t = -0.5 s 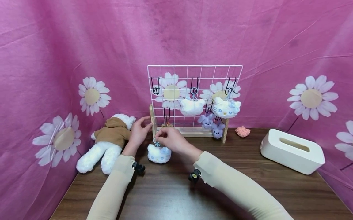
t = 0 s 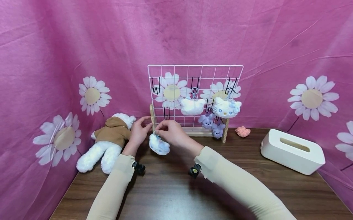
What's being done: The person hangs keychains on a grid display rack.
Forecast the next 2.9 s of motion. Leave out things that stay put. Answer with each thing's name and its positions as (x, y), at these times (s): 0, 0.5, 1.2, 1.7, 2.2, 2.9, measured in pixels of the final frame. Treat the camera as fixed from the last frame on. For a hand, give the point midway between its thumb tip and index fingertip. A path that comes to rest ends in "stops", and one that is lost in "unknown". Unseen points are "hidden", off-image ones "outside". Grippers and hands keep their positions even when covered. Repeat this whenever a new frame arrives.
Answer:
white plush Hello Kitty keychain: (159, 145) (158, 134) (157, 115) (158, 109) stops
right hand: (158, 133) (156, 119) (156, 96) (159, 89) stops

